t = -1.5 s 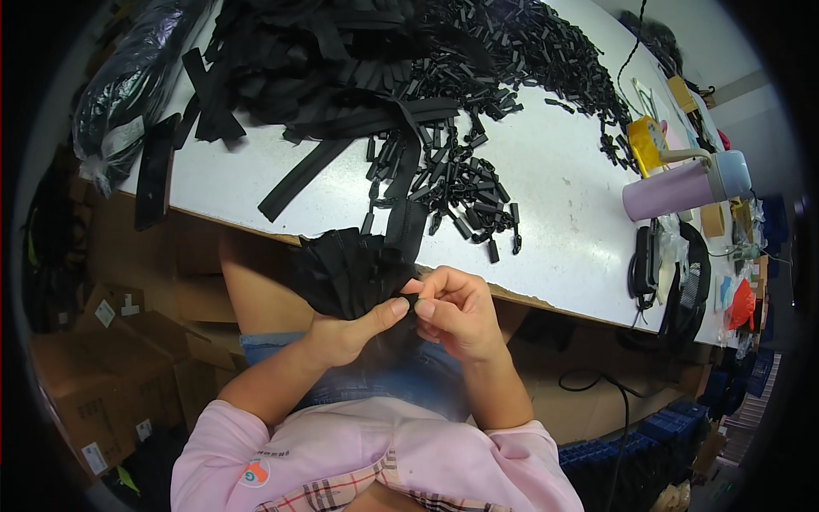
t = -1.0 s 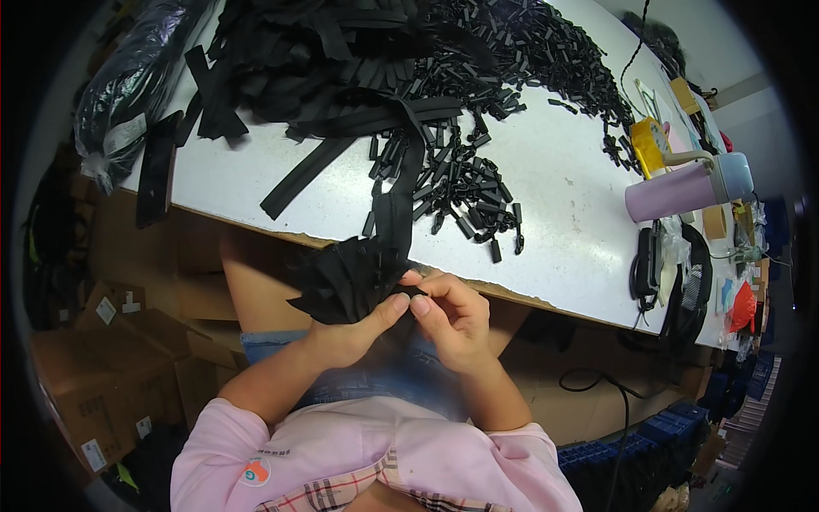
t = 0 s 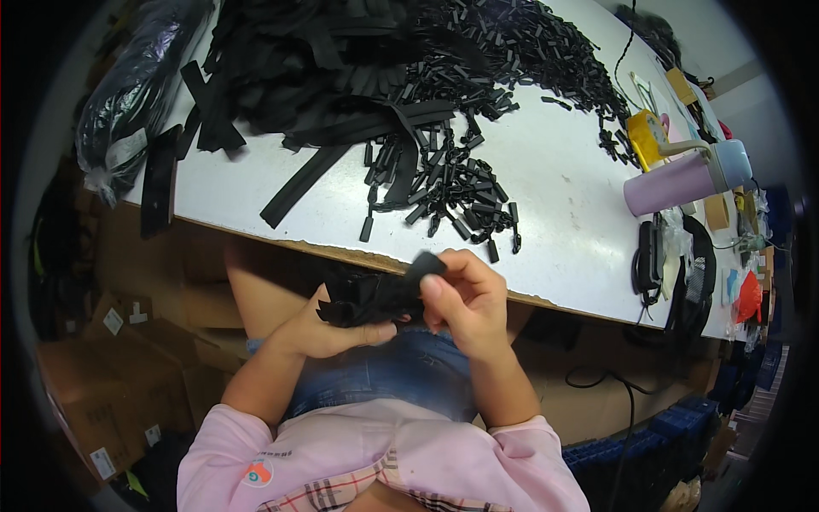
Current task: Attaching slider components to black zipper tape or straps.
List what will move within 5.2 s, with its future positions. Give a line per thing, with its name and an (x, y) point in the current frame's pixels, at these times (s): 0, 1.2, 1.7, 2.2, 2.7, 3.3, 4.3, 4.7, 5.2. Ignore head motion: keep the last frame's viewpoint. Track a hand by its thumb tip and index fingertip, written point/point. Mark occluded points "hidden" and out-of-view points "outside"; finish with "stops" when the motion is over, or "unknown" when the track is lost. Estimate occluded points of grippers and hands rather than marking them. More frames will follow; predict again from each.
bundle of black zipper tapes: (363, 298) (351, 290) (348, 372) (337, 263) (358, 286) (350, 292) (340, 275) (341, 279) (341, 294)
black zipper slider with pull tab: (434, 224) (434, 224) (434, 224) (436, 225) (405, 274) (391, 252) (407, 293) (408, 267) (410, 289)
left hand: (395, 323)/(402, 299) (402, 320)/(398, 303) (393, 324)/(397, 308) (385, 283)/(383, 267) (403, 291)/(407, 278) (406, 294)/(407, 279) (403, 304)/(402, 280) stops
right hand: (425, 288)/(422, 272) (414, 313)/(414, 310) (403, 302)/(400, 313) (453, 236)/(446, 213) (419, 291)/(416, 280) (417, 293)/(421, 282) (420, 301)/(423, 299) (415, 298)/(420, 298) (412, 302)/(414, 302)

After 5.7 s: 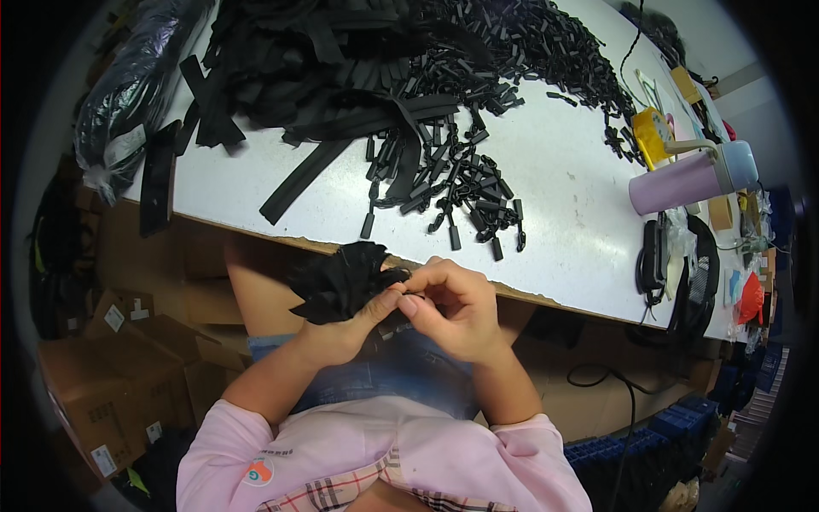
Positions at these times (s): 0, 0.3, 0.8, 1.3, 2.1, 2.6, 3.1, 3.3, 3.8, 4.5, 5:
bundle of black zipper tapes: (343, 284) (334, 253) (341, 284) (336, 269) (351, 266) (338, 277) (340, 266) (338, 269) (343, 281) (338, 265) (332, 256)
black zipper slider with pull tab: (454, 233) (454, 233) (454, 233) (438, 245) (407, 267) (413, 267) (411, 266) (405, 262) (407, 287) hidden hidden
left hand: (396, 290)/(393, 280) (383, 275)/(384, 259) (402, 315)/(388, 296) (386, 283)/(383, 272) (402, 291)/(402, 272) (398, 284)/(398, 256) (397, 297)/(400, 275) (399, 290)/(407, 271) (405, 293)/(405, 277) (389, 289)/(383, 257) (378, 274)/(377, 265)
right hand: (406, 301)/(414, 294) (390, 309)/(395, 281) (411, 307)/(409, 301) (445, 228)/(447, 211) (428, 284)/(423, 270) (409, 287)/(414, 273) (419, 291)/(417, 286) (412, 290)/(412, 287) (408, 298)/(411, 290) (399, 305)/(403, 296) (382, 342)/(390, 329)

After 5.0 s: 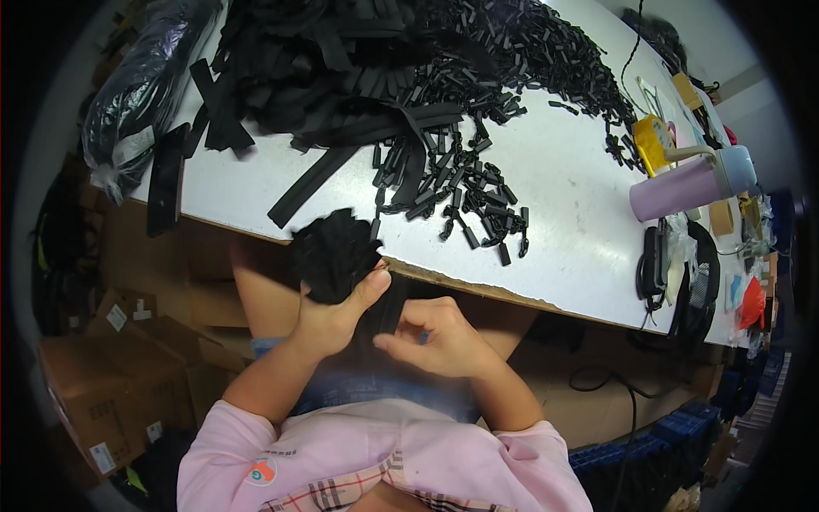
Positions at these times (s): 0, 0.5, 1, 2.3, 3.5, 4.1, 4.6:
bundle of black zipper tapes: (335, 260) (363, 267) (354, 315) (366, 280) (359, 265) (355, 265) (373, 277)
black zipper slider with pull tab: hidden hidden hidden (407, 266) (412, 230) (436, 237) (403, 247)
left hand: (381, 278)/(380, 269) (399, 311)/(396, 278) (406, 313)/(406, 298) (406, 288)/(406, 272) (407, 284)/(405, 267) (400, 281)/(399, 267) (412, 287)/(411, 274)
right hand: (384, 344)/(392, 332) (403, 305)/(407, 296) (417, 303)/(412, 300) (424, 289)/(417, 272) (422, 290)/(420, 286) (451, 282)/(445, 261) (428, 282)/(430, 269)

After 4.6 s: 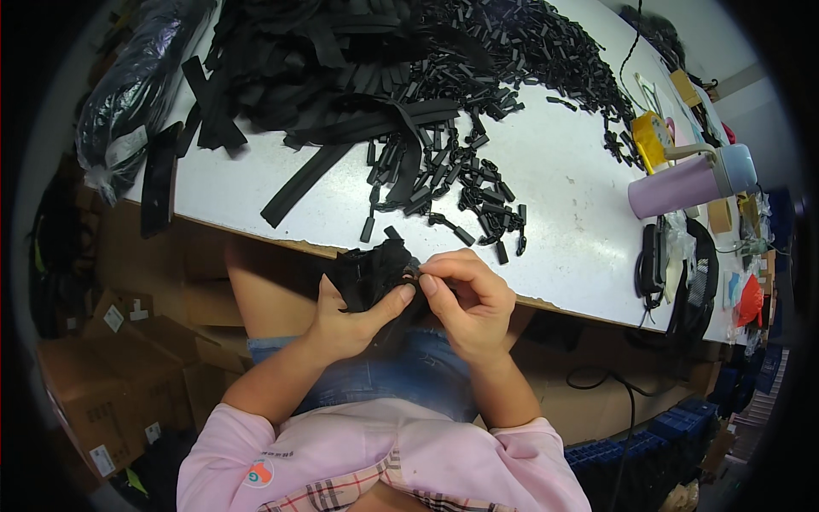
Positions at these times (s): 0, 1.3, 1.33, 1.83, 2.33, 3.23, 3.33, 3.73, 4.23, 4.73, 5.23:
bundle of black zipper tapes: (369, 276) (337, 272) (338, 269) (342, 268) (348, 286) (356, 258) (341, 261) (340, 286) (332, 260) (352, 268) (368, 275)
black zipper slider with pull tab: (399, 247) (412, 269) (413, 270) (411, 268) (409, 285) hidden hidden hidden hidden hidden hidden
black zipper slider with pull tab: (457, 230) (457, 230) (457, 230) (457, 230) (457, 230) (457, 230) (457, 230) (457, 230) (431, 240) (404, 250) (402, 244)
left hand: (408, 287)/(408, 274) (396, 284)/(399, 267) (396, 285)/(400, 269) (394, 288)/(401, 268) (406, 299)/(402, 277) (397, 301)/(394, 277) (395, 302)/(393, 277) (391, 288)/(392, 279) (381, 278)/(375, 257) (399, 278)/(396, 269) (398, 275)/(397, 267)
right hand: (425, 282)/(427, 269) (414, 291)/(417, 278) (415, 292)/(417, 279) (415, 291)/(420, 291) (418, 293)/(412, 294) (394, 296)/(407, 284) (404, 302)/(415, 293) (412, 293)/(404, 290) (428, 235)/(432, 219) (417, 271)/(416, 255) (417, 279)/(418, 265)

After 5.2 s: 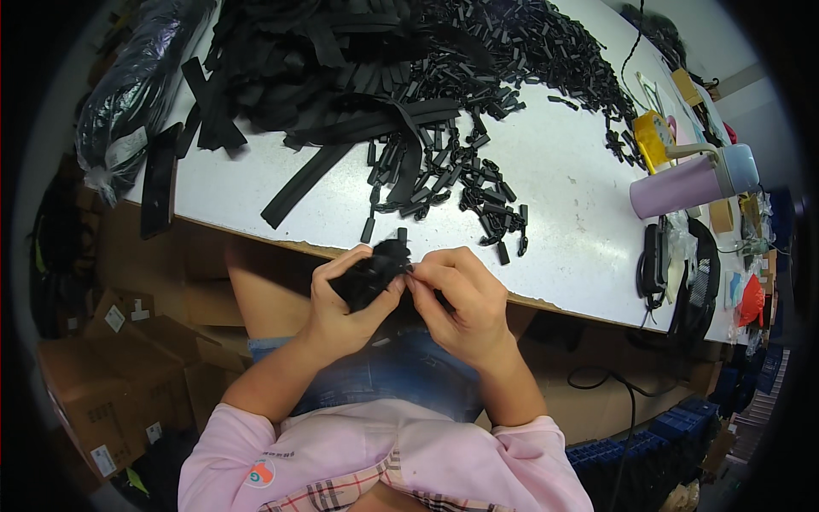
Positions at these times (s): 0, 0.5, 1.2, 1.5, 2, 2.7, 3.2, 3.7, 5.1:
bundle of black zipper tapes: (369, 276) (341, 267) (345, 267) (343, 270) (342, 277) (363, 289) (372, 283) (368, 281) (369, 291)
black zipper slider with pull tab: (403, 246) (418, 267) (410, 281) (416, 268) (409, 287) hidden hidden hidden hidden
left hand: (399, 276)/(398, 268) (399, 285)/(402, 260) (397, 293)/(402, 271) (397, 285)/(401, 260) (395, 287)/(396, 274) (403, 304)/(398, 281) (413, 303)/(412, 284) (413, 302)/(409, 284) (410, 308)/(407, 287)
right hand: (417, 280)/(419, 267) (417, 284)/(419, 277) (416, 290)/(421, 290) (409, 292)/(407, 289) (410, 295)/(418, 286) (416, 290)/(418, 283) (417, 294)/(422, 282) stops

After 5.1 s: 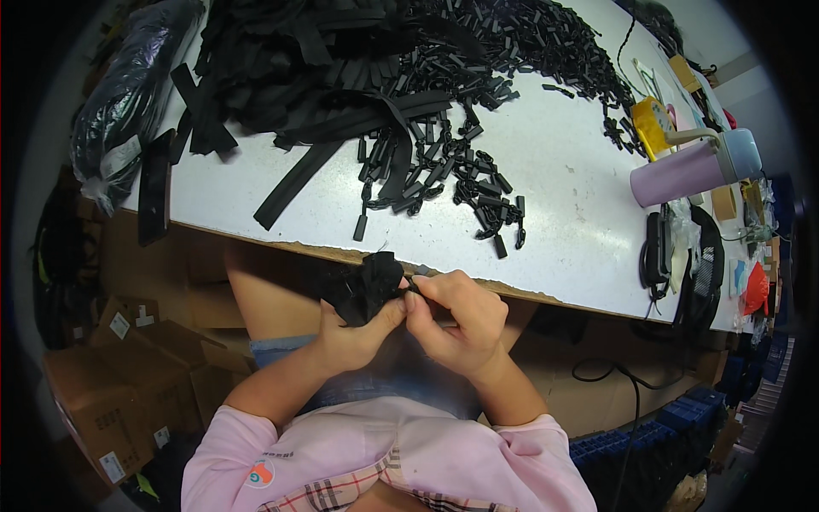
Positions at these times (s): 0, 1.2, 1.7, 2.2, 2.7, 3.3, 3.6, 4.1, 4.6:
bundle of black zipper tapes: (363, 289) (354, 234) (358, 260) (342, 247) (295, 244) (301, 247) (291, 271) (340, 296) (312, 277)
small heap of black zipper sliders: (489, 201) (489, 201) (489, 201) (469, 184) (459, 193) stops
left hand: (406, 306)/(402, 284) (380, 263)/(392, 237) (399, 322)/(396, 289) (370, 284)/(392, 285) (350, 275)/(358, 260) (352, 274)/(358, 256) (366, 298)/(356, 280) (398, 321)/(397, 303) (369, 293)/(370, 282)
right hand: (415, 295)/(422, 282) (367, 347)/(371, 313) (405, 294)/(412, 279) (439, 265)/(481, 210) outside outside (480, 379)/(416, 305) (412, 313)/(414, 313) (440, 453)/(425, 443)

